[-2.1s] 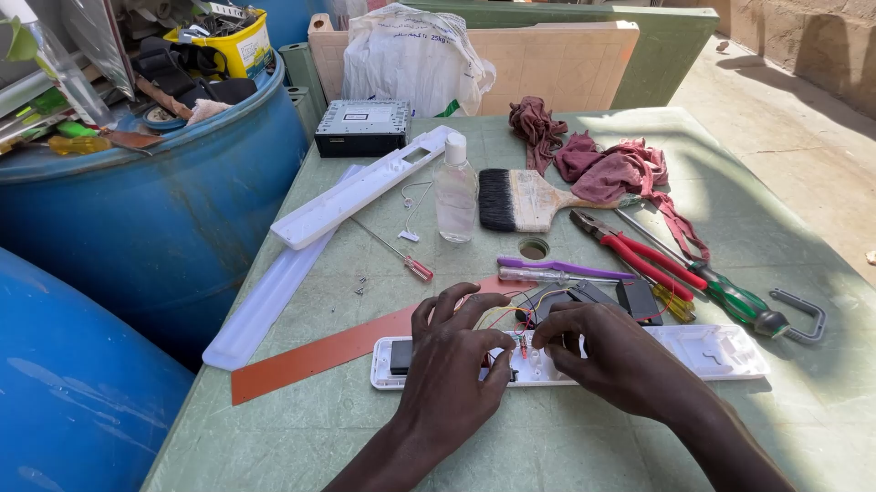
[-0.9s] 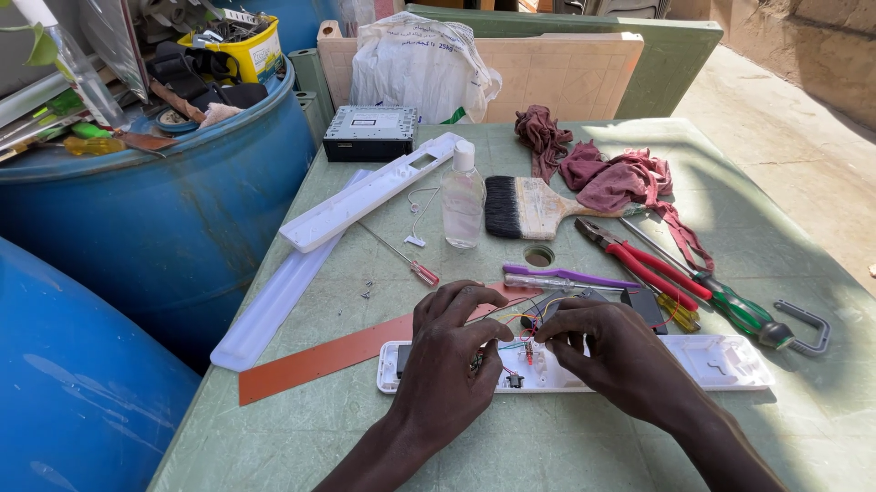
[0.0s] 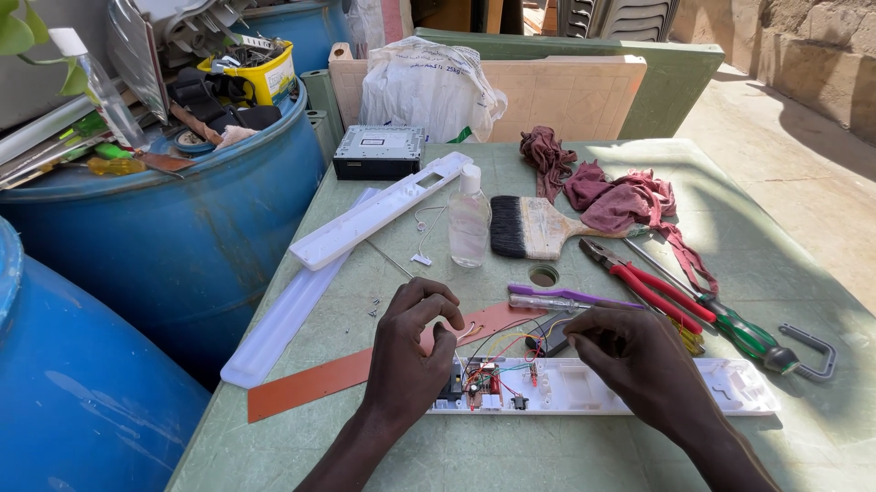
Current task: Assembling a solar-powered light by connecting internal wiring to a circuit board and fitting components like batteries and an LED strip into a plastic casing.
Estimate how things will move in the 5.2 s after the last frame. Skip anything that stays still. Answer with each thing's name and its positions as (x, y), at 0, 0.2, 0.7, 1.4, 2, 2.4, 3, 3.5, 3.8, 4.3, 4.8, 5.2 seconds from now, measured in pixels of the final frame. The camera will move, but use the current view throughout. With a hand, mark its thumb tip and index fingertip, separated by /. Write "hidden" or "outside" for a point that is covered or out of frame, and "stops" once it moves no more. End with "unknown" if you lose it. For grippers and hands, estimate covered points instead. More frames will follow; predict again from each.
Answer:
black rectangular battery: (550, 336) (550, 336) (557, 331) (560, 328) (567, 355) (576, 375) (581, 379) (586, 381) stops
thin yellow wire: (554, 325) (557, 323) (578, 357) stops
thin black wire: (500, 329) (499, 324) (505, 323) (544, 346) (544, 346) (544, 346) (544, 346) (544, 346) (544, 346) (544, 346) (544, 346) hidden
left hand: (437, 330)/(459, 333) (468, 332)/(479, 312) (479, 348)/(490, 308) (470, 335)/(479, 300) (471, 340)/(483, 301) (476, 344)/(486, 302) (478, 349)/(488, 307) (491, 359)/(498, 314) (534, 381)/(539, 336) (540, 406)/(574, 380) (534, 402)/(574, 375) (542, 403)/(568, 384)
right hand: (573, 340)/(562, 344) (582, 334)/(572, 330) (587, 325)/(563, 305) (558, 354)/(545, 328) (586, 378)/(567, 290) (595, 395)/(585, 297) (589, 398)/(564, 344) (588, 399)/(564, 337) (613, 373)/(589, 349) (593, 397)/(566, 367) (594, 396)/(569, 369) (600, 399)/(568, 372)

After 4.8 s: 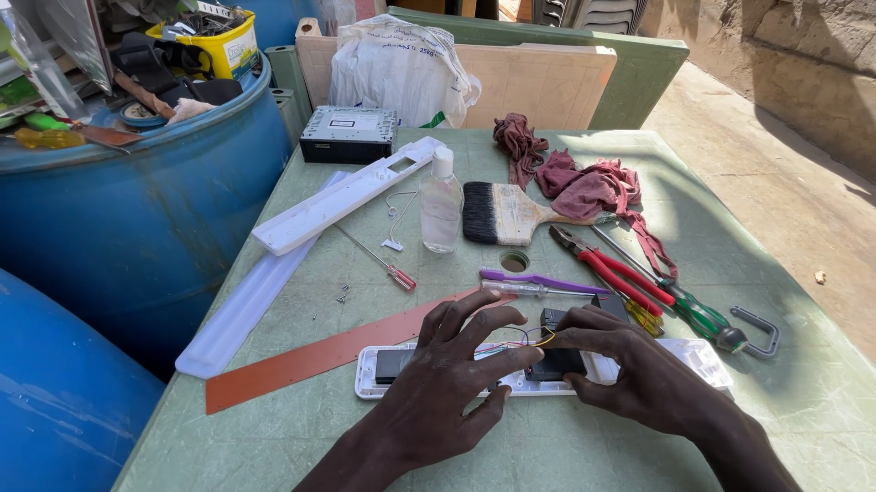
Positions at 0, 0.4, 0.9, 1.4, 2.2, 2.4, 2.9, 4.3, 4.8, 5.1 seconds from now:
thin black wire: (513, 327) hidden hidden hidden hidden hidden hidden (544, 323) (535, 325) (538, 328)
left hand: (498, 385)/(538, 358) (507, 387)/(533, 367) (521, 394)/(536, 364) (521, 394)/(532, 372) (524, 390)/(535, 374) (522, 394)/(540, 367) (520, 393)/(542, 374) (523, 304)/(547, 281) (531, 302)/(541, 278) (536, 303)/(544, 279)
right hand: (558, 378)/(534, 352) (563, 381)/(533, 355) (549, 381)/(531, 356) (558, 382)/(531, 350) (562, 372)/(551, 347) (567, 375)/(569, 359) (563, 371)/(575, 362) (556, 323)/(544, 282) (554, 326)/(539, 287) (553, 325)/(532, 294)

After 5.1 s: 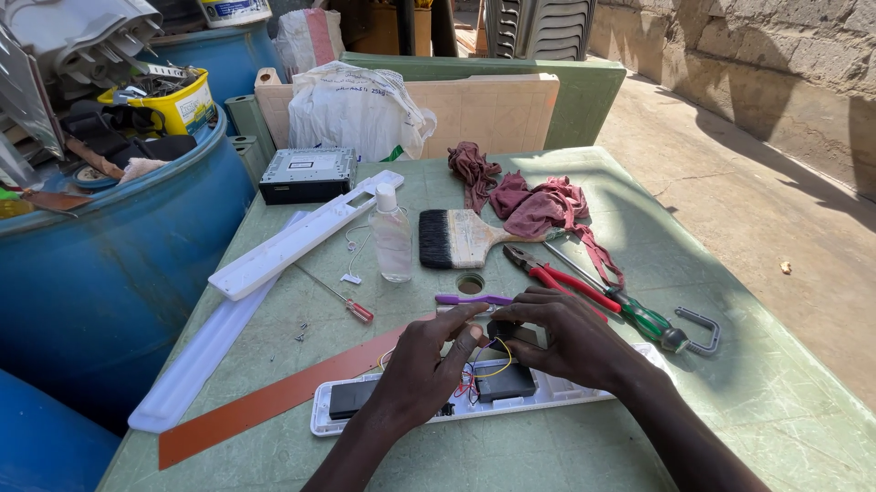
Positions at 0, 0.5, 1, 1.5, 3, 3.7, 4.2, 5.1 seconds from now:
thin yellow wire: (505, 365) (505, 365) (505, 365) (505, 365) (523, 375) stops
thin black wire: (485, 351) (491, 356) hidden hidden (489, 361) (473, 364) stops
left hand: (481, 327)/(490, 302) (478, 335)/(490, 302) (513, 345)/(513, 304) (517, 348)/(514, 311) (494, 358)/(486, 357) (487, 348)/(488, 358) (475, 350)/(480, 360) (477, 343)/(470, 364)
right hand: (503, 347)/(482, 318) (517, 347)/(497, 303) (529, 344)/(506, 317) (568, 353)/(562, 347) (551, 357)/(554, 345) (552, 366)/(548, 373) (551, 367)/(548, 377) (537, 389)/(540, 395)

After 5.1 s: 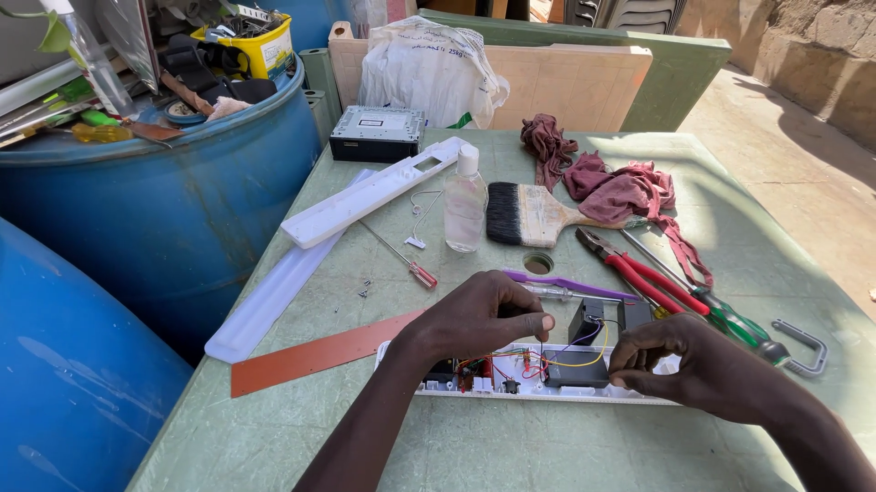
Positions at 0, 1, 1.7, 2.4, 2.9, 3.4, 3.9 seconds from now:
thin black wire: (539, 344) (532, 338) (559, 347) (574, 346) (577, 340) (590, 336) (607, 334)
left hand: (555, 323)/(543, 345) (539, 319)/(538, 333) (577, 323)/(577, 341) (581, 344)/(587, 345) (576, 339)/(580, 346) (587, 334)/(588, 336) (602, 338)/(605, 322)
right hand: (610, 382)/(612, 388) (615, 369)/(605, 376) (626, 364)/(616, 375) (628, 367)/(618, 375) (634, 365)/(618, 366) (635, 340)/(620, 342) (616, 338)/(614, 350)

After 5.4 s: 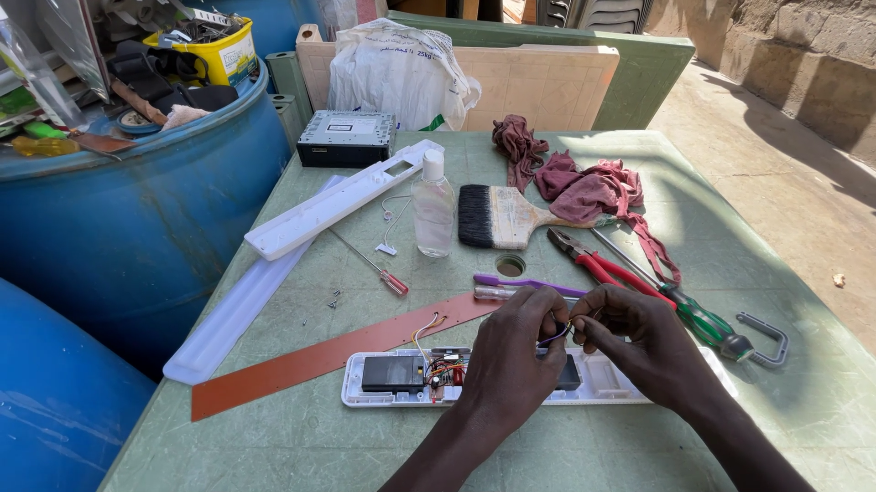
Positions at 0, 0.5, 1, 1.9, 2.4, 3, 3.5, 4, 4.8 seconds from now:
left hand: (556, 344)/(561, 326) (571, 341)/(565, 326) (564, 331)/(563, 328) (566, 331)/(562, 333) (568, 330)/(564, 333) (569, 327)/(565, 332) (571, 330)/(566, 332) (564, 332)/(572, 326) (579, 324)/(576, 325)
right hand: (575, 324)/(567, 323) (575, 324)/(563, 324) (571, 320)/(567, 327) (573, 319)/(570, 324) (574, 316)/(570, 323) (576, 316)/(572, 322) (577, 321)/(570, 323) (603, 327)/(596, 305) (575, 339)/(585, 308)

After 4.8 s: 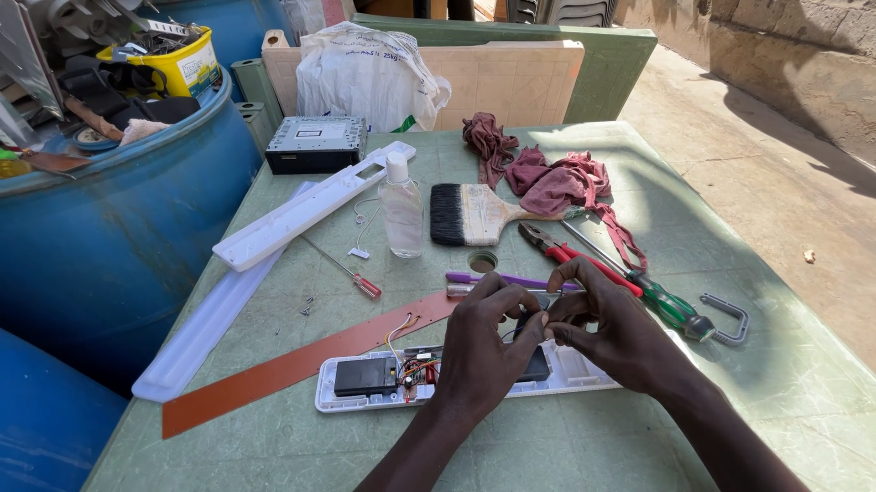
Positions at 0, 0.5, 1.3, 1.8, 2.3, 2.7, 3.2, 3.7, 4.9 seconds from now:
right hand: (542, 331)/(549, 300) (542, 333)/(548, 306) (539, 329)/(544, 335) (538, 330)/(541, 337) (543, 322)/(528, 301) (547, 319)/(522, 305) (542, 322)/(531, 316) (543, 319)/(525, 305) (542, 313)/(533, 307)

